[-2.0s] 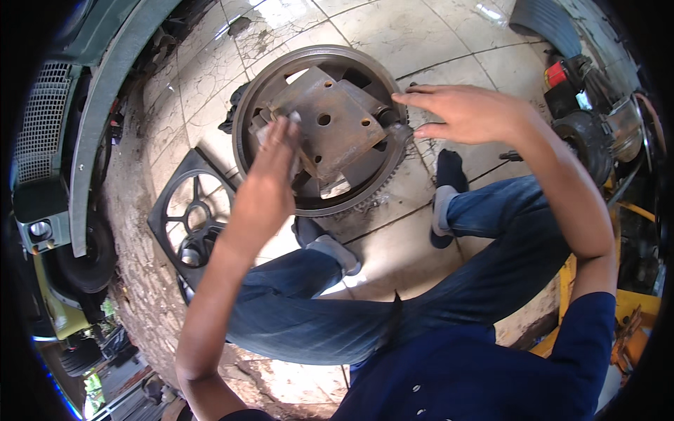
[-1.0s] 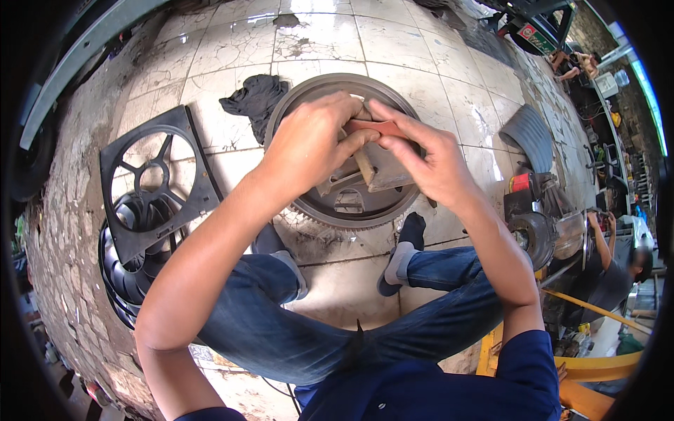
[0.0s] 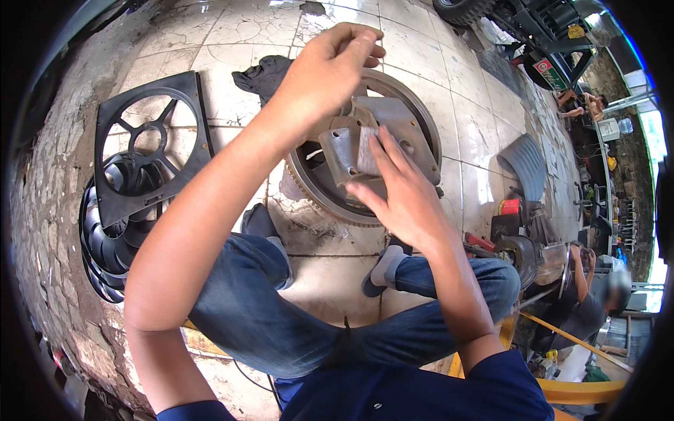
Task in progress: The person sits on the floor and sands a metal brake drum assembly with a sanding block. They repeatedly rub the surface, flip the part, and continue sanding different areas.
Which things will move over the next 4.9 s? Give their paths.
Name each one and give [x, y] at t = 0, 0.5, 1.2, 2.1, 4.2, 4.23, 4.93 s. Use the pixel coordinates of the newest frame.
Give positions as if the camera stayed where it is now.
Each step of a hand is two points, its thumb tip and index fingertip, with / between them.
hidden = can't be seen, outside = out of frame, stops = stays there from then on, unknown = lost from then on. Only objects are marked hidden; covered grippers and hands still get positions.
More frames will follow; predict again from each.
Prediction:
small folded sandpaper piece: [368, 151] [368, 128] [363, 124] [364, 163] [397, 160] stops
left hand: [373, 37]/[378, 41] [379, 55]/[379, 59] [341, 81]/[344, 75] [247, 99]/[242, 96] [270, 143]/[269, 134] [269, 144]/[270, 135] [271, 137]/[277, 129]
right hand: [350, 181]/[380, 133] [351, 164]/[380, 127] [345, 163]/[373, 119] [332, 173]/[373, 125] [315, 174]/[336, 125] [315, 186]/[336, 133] [318, 186]/[338, 132]

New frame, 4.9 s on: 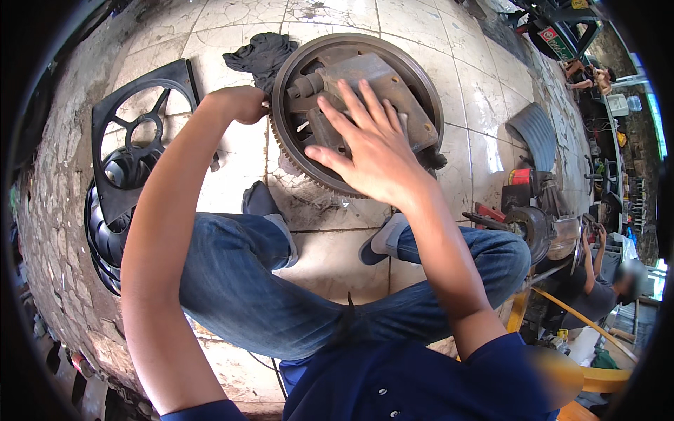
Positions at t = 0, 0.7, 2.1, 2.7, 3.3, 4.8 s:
small folded sandpaper piece: [396, 123] hidden hidden hidden hidden [383, 162]
steel bracket plate with holes: [360, 101] hidden [360, 110] [362, 111] hidden [381, 116]
left hand: [264, 112]/[270, 104] [272, 112]/[275, 106] [265, 121]/[268, 112] [261, 117]/[258, 108] [260, 119]/[259, 110] [267, 83]/[246, 99]

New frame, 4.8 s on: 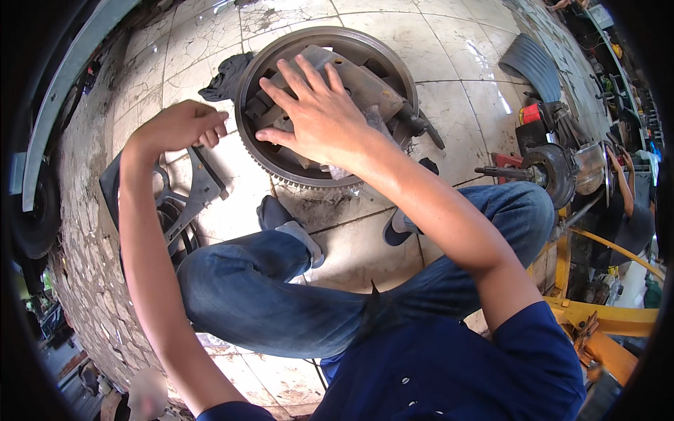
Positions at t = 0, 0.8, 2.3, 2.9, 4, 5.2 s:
small folded sandpaper piece: [358, 147] hidden [362, 105] [360, 118] [372, 102] [371, 109]
left hand: [225, 116]/[216, 135] [321, 157]/[317, 163] [273, 105]/[304, 81] [282, 102]/[314, 89] [284, 102]/[329, 81] [288, 97]/[331, 84]
right hand: [259, 137]/[268, 79] [261, 108]/[267, 40] [357, 123]/[354, 104] [382, 138]/[355, 107] [374, 146]/[345, 117] [369, 154]/[343, 130]

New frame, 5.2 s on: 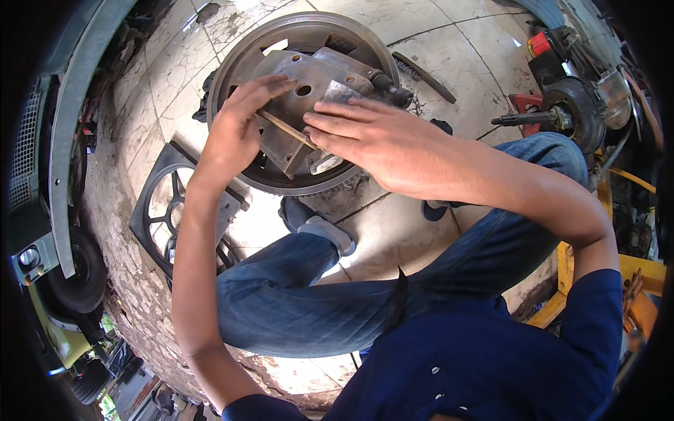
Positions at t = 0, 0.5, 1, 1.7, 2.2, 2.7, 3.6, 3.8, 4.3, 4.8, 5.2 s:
small folded sandpaper piece: [338, 97] [354, 67] [339, 75] [350, 62] [328, 91] [361, 67] [380, 51] [375, 60] [361, 60] [340, 70] [345, 72]
left hand: [251, 113]/[289, 84] [263, 104]/[288, 79] [264, 106]/[294, 81] [274, 84]/[285, 69] [264, 100]/[288, 77] [263, 106]/[291, 86] [264, 104]/[295, 90] [265, 105]/[295, 91] [266, 97]/[290, 76] [269, 87]/[282, 61] [270, 89]/[282, 63]
right hand: [351, 147]/[315, 130] [356, 115]/[323, 93] [347, 126]/[312, 107] [356, 107]/[321, 89] [347, 134]/[304, 124] [365, 118]/[331, 95] [387, 88]/[352, 68] [383, 99]/[350, 80] [363, 106]/[328, 83] [351, 121]/[314, 101] [361, 120]/[320, 103]

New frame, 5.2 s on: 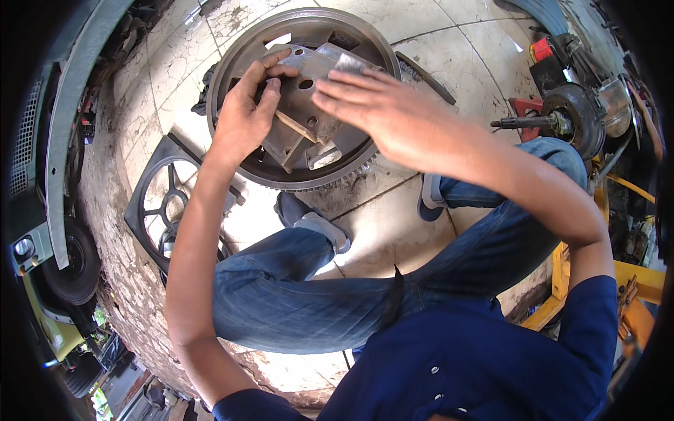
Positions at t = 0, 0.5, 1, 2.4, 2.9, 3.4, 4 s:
small folded sandpaper piece: [350, 67] [340, 72] [338, 91] [340, 82] [358, 55] [347, 57] [350, 52]
left hand: [273, 81]/[286, 55] [293, 64]/[288, 48] [265, 84]/[294, 34] [237, 92]/[238, 98] [235, 91]/[238, 101] [249, 100]/[254, 110] [249, 98]/[257, 111]
right hand: [363, 116]/[323, 97] [352, 116]/[310, 103] [351, 139]/[310, 128] [352, 134]/[311, 122] [355, 100]/[318, 85] [354, 106]/[318, 89] [352, 96]/[316, 79]

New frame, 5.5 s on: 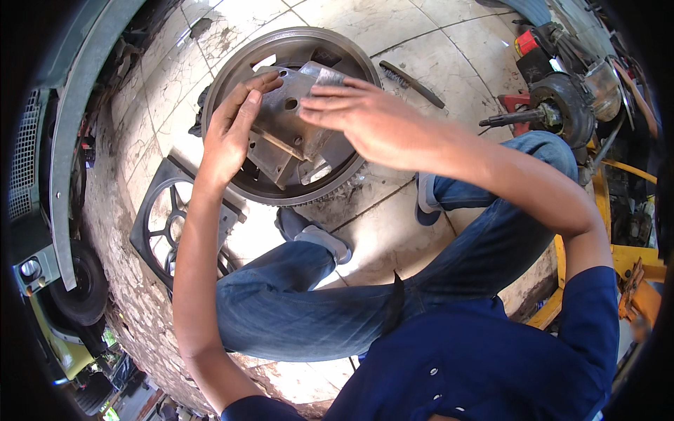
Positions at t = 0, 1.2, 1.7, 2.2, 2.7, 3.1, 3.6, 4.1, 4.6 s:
small folded sandpaper piece: [329, 81] [319, 79] [316, 97] [331, 73] [315, 102] [331, 77] [322, 94] [338, 65] [317, 95]
left hand: [257, 89]/[273, 76] [273, 105]/[242, 121] [264, 96]/[237, 122] [258, 86]/[236, 115] [254, 85]/[238, 117] [257, 85]/[239, 115] [257, 86]/[237, 117] [251, 80]/[235, 114] [252, 83]/[236, 116]
right hand: [335, 120]/[304, 113] [332, 123]/[296, 119] [331, 146]/[296, 132] [339, 114]/[303, 104] [332, 143]/[293, 141] [336, 127]/[301, 112] [329, 145]/[297, 128] [337, 116]/[308, 96] [333, 137]/[296, 127]

